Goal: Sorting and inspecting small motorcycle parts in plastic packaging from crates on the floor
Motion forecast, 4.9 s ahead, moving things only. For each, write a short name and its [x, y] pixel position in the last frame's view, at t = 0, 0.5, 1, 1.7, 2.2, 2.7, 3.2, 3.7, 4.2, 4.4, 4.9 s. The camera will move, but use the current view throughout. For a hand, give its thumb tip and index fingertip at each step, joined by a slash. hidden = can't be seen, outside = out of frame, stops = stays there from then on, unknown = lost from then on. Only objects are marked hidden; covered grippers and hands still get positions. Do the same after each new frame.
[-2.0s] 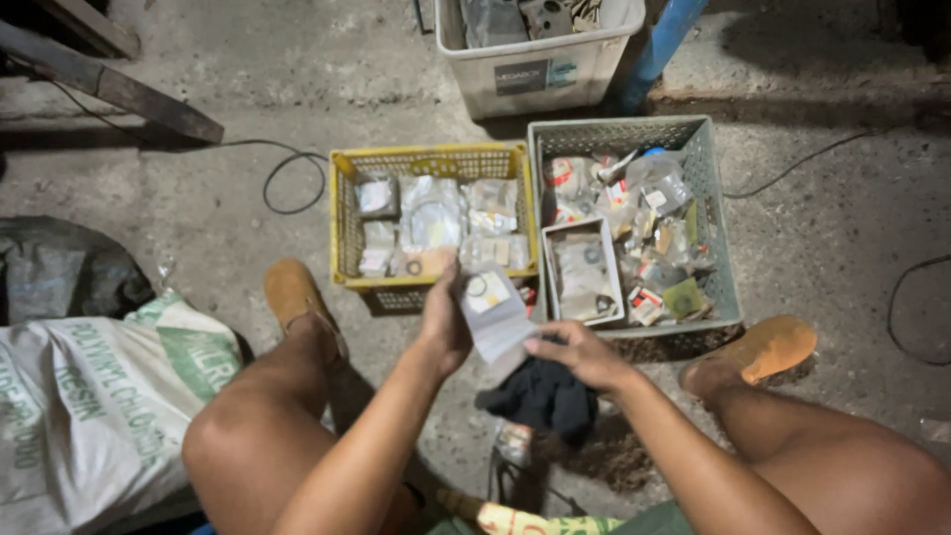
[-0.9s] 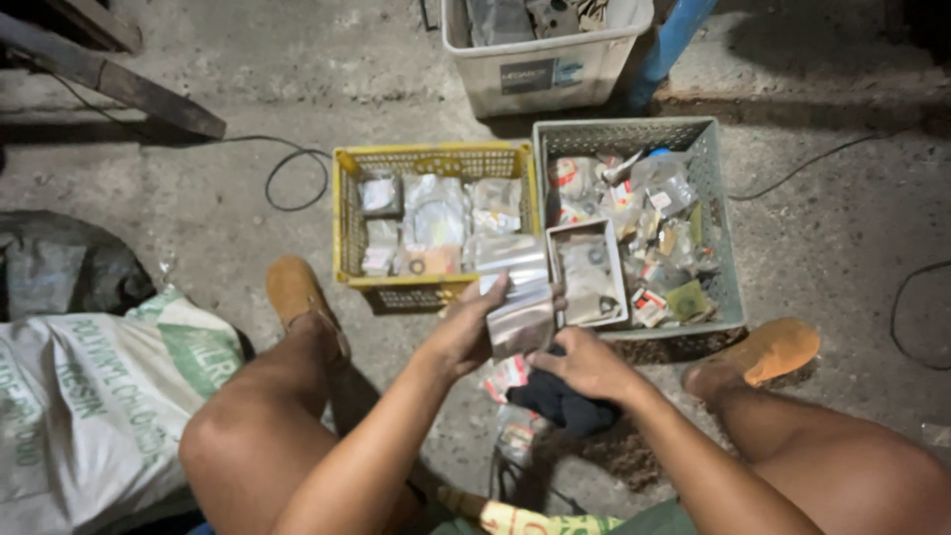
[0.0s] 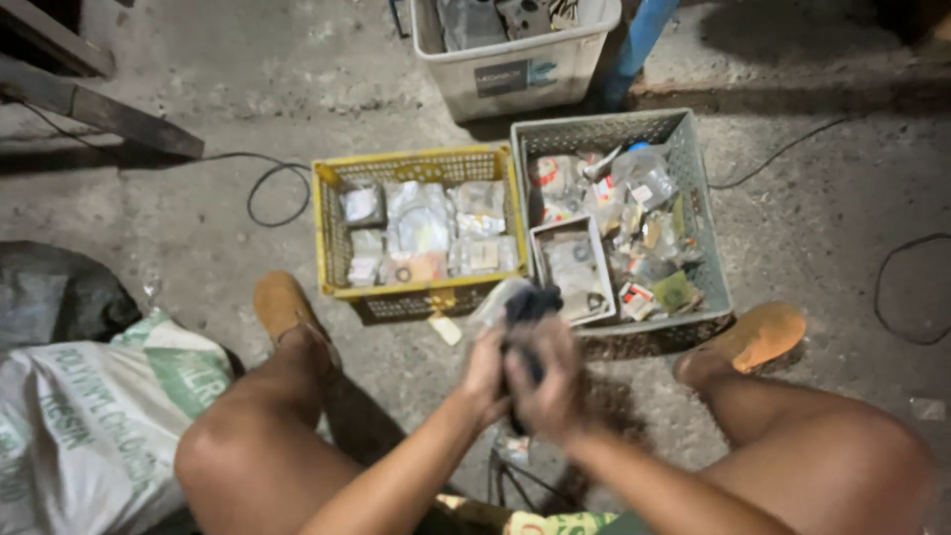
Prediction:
strip of clear plastic packets with O-rings: [499, 305] [509, 314] [499, 317] [488, 353] [495, 339] [479, 312] [478, 318] [495, 303] [506, 301] stops
black cloth rag: [529, 330] [549, 330] [563, 362] [574, 405] [569, 392] [579, 404] [562, 416] [535, 383] [560, 365] [560, 361] [598, 287]
left hand: [504, 322]/[528, 315] [498, 304]/[517, 303] [494, 295]/[501, 292] [475, 264]/[474, 258] [493, 291]/[490, 285] [458, 281]/[435, 248] [446, 261]/[421, 238] [475, 282]/[475, 248] [517, 327]/[504, 260] [512, 314]/[503, 271] [490, 285]/[491, 282]
right hand: [509, 359]/[511, 336] [545, 310]/[556, 304] [531, 344]/[541, 325] [535, 392]/[537, 383] [535, 381]/[535, 366] [539, 380]/[533, 331] [541, 393]/[540, 389] [529, 331]/[512, 298] [532, 312]/[549, 299] [548, 296]/[553, 293] [653, 245]/[632, 222]

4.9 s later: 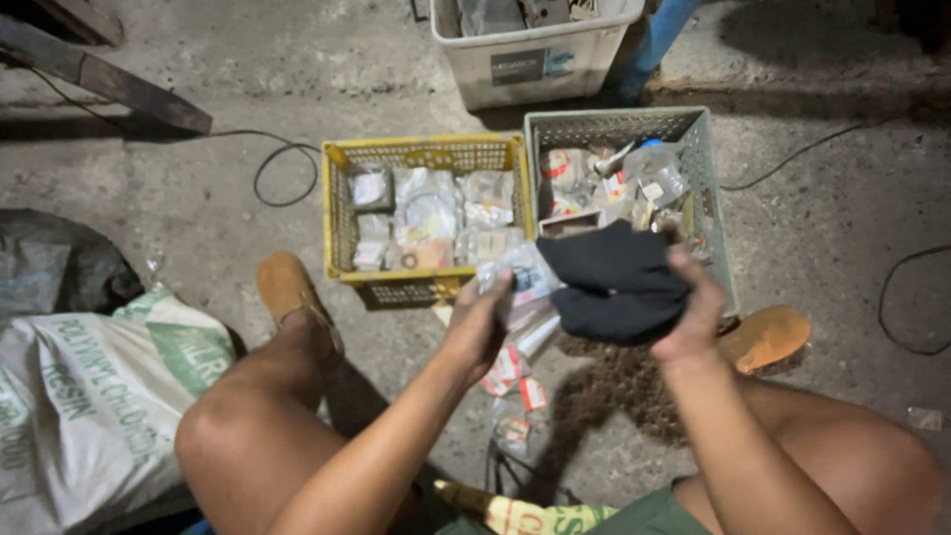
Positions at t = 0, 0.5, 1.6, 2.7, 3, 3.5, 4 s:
strip of clear plastic packets with O-rings: [523, 288] [522, 308] [526, 313] [521, 309] [525, 308] [510, 296] [527, 289]
black cloth rag: [614, 284] [563, 311] [590, 369] [588, 373] [587, 374] [607, 343] [552, 322]
left hand: [503, 276]/[503, 273] [541, 298]/[551, 293] [496, 269]/[505, 271] [517, 283]/[520, 288] [528, 296]/[528, 292] [517, 289]/[517, 277] [523, 308]/[535, 307]
right hand: [674, 244]/[652, 219] [561, 290]/[561, 270] [560, 318]/[557, 324] [547, 329]/[553, 328] [545, 332]/[551, 329] [583, 307]/[587, 306] [553, 307]/[550, 306]

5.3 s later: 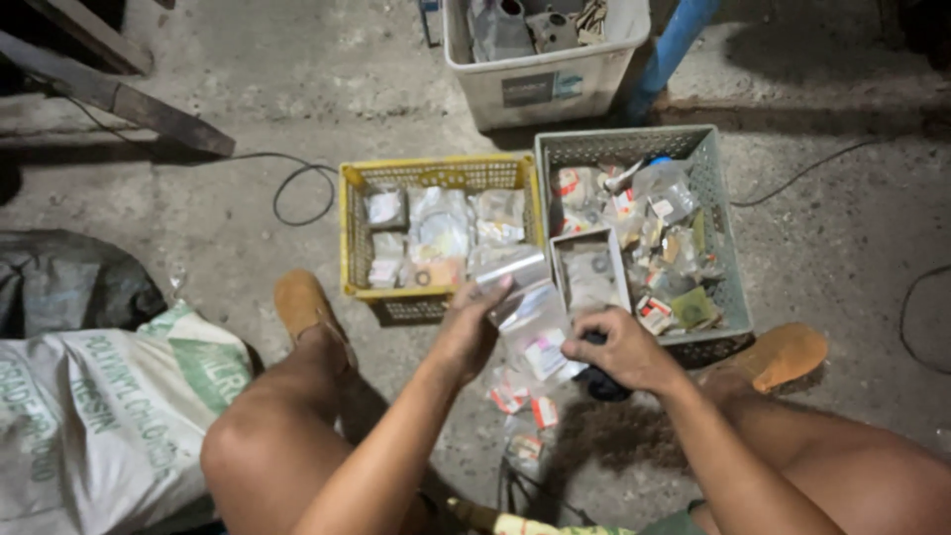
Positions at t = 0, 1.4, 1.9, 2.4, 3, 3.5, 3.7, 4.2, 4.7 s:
strip of clear plastic packets with O-rings: [528, 317] [550, 314] [557, 307] [554, 302] [556, 317] [530, 320] [535, 331] [528, 295] [546, 299]
black cloth rag: [602, 374] [584, 387] [580, 378] [579, 372] [601, 381] [609, 384] [644, 390] [558, 334] [578, 339]
left hand: [510, 276]/[507, 272] [549, 308]/[546, 282] [553, 333]/[547, 305] [535, 288]/[534, 289] [577, 333]/[559, 288] [491, 264]/[528, 271] [480, 263]/[531, 270] [502, 270]/[552, 280] [564, 319]/[578, 300]
right hand: [563, 353]/[582, 357] [592, 310]/[579, 313] [611, 297]/[590, 314] [601, 293]/[581, 314] [611, 304]/[599, 311] [573, 350]/[574, 353] [592, 353]/[593, 361] [534, 358]/[556, 304] [559, 301]/[570, 280]

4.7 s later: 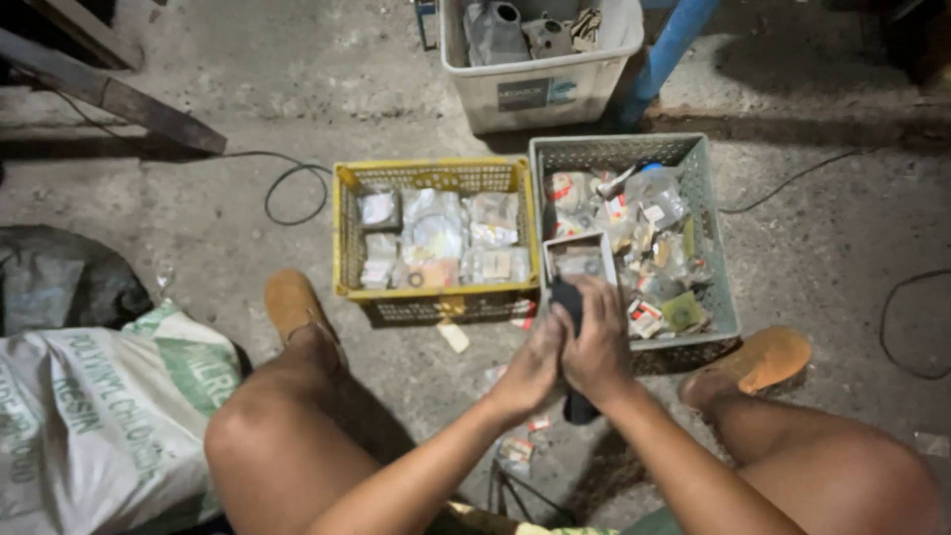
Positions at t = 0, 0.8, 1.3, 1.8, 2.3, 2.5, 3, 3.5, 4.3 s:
strip of clear plastic packets with O-rings: [541, 302] [552, 296] [524, 297] [561, 316] [540, 318] [545, 305] [530, 329] [541, 319] [539, 307]
black cloth rag: [572, 342] [552, 335] [600, 396] [599, 376] [603, 397] [606, 397] [604, 406] [627, 371] [573, 353]
left hand: [559, 321]/[573, 304] [539, 326]/[548, 315] [500, 281]/[501, 278] [547, 294]/[544, 314] [573, 314]/[559, 324] [554, 318]/[547, 348] [537, 314]/[534, 302] [528, 300]/[523, 292] [543, 326]/[561, 323]
right hand: [554, 304]/[565, 283] [536, 337]/[545, 318] [570, 341]/[565, 329] [575, 321]/[583, 322] [555, 345]/[573, 348] [557, 341]/[572, 347] [563, 351]/[567, 357] [599, 361]/[600, 320] [569, 319]/[584, 297]

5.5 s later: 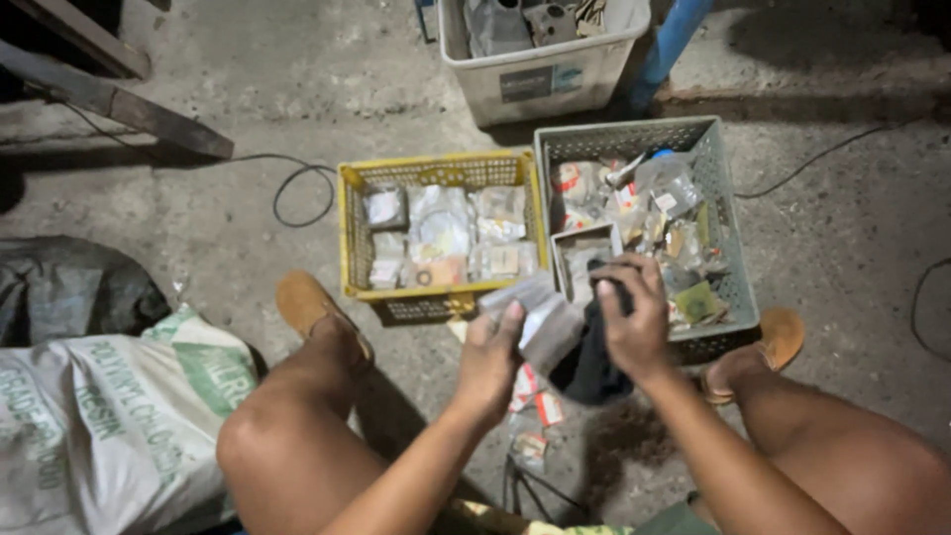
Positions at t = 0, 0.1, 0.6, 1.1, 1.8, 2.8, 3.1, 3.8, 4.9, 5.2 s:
strip of clear plastic packets with O-rings: [535, 317] [527, 304] [547, 322] [538, 343] [530, 310] [554, 318] [538, 308] [516, 312] [533, 309] [546, 305]
black cloth rag: [593, 352] [603, 333] [611, 397] [634, 425] [606, 384] [586, 348] [576, 350] [592, 411] [592, 362] [577, 339]
left hand: [516, 299]/[526, 317] [510, 300]/[515, 314] [526, 286]/[529, 273] [549, 301]/[556, 274] [532, 282]/[535, 284] [557, 318]/[585, 329] [548, 278]/[562, 293] [482, 258]/[524, 272] [550, 273]/[546, 281] [545, 322]/[562, 336]
right hand: [602, 284]/[594, 281] [608, 287]/[587, 299] [578, 358]/[580, 363] [581, 391]/[591, 403] [622, 294]/[618, 303] [590, 303]/[600, 284] [583, 304]/[593, 278] [540, 383]/[559, 377] [644, 290]/[625, 289] [574, 320]/[591, 293]

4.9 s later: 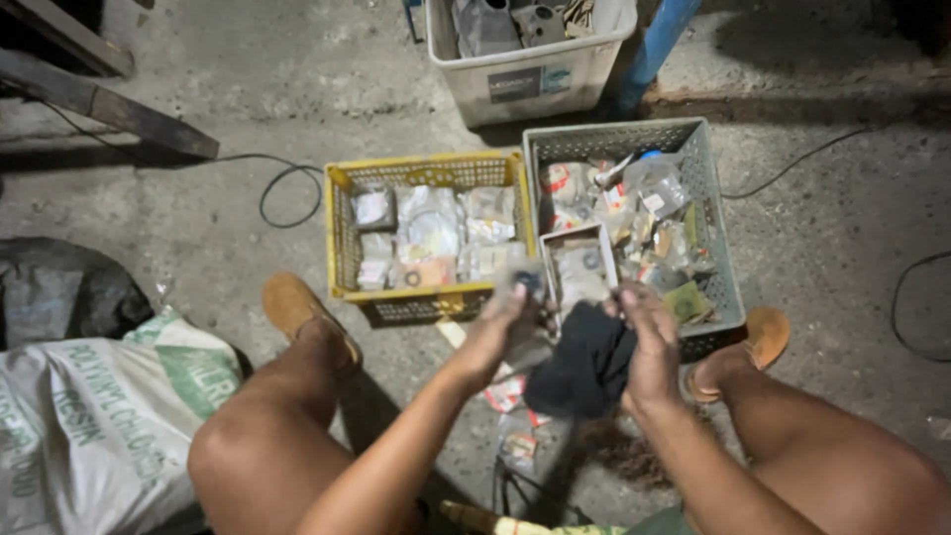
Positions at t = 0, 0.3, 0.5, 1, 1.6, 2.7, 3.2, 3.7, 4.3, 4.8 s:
strip of clear plastic packets with O-rings: [523, 312] [536, 308] [553, 301] [535, 311] [510, 299] [521, 306] [522, 304] [539, 309] [533, 292] [522, 333]
black cloth rag: [581, 364] [567, 342] [553, 358] [555, 359] [597, 395] [560, 387] [586, 391] [560, 363] [537, 378] [567, 394]
left hand: [539, 276]/[536, 284] [535, 325]/[552, 338] [543, 331]/[568, 341] [531, 325]/[544, 327] [476, 260]/[533, 276] [498, 263]/[534, 269] [495, 271]/[546, 280] [536, 321]/[556, 305] [521, 285]/[548, 276] [508, 332]/[513, 285]
right hand: [632, 292]/[613, 291] [564, 323]/[580, 296] [547, 362]/[564, 323] [568, 330]/[571, 311] [566, 353]/[562, 336] [583, 328]/[570, 324] [565, 358]/[544, 317] [558, 317]/[568, 299] [544, 341]/[538, 329] [553, 321]/[545, 326]

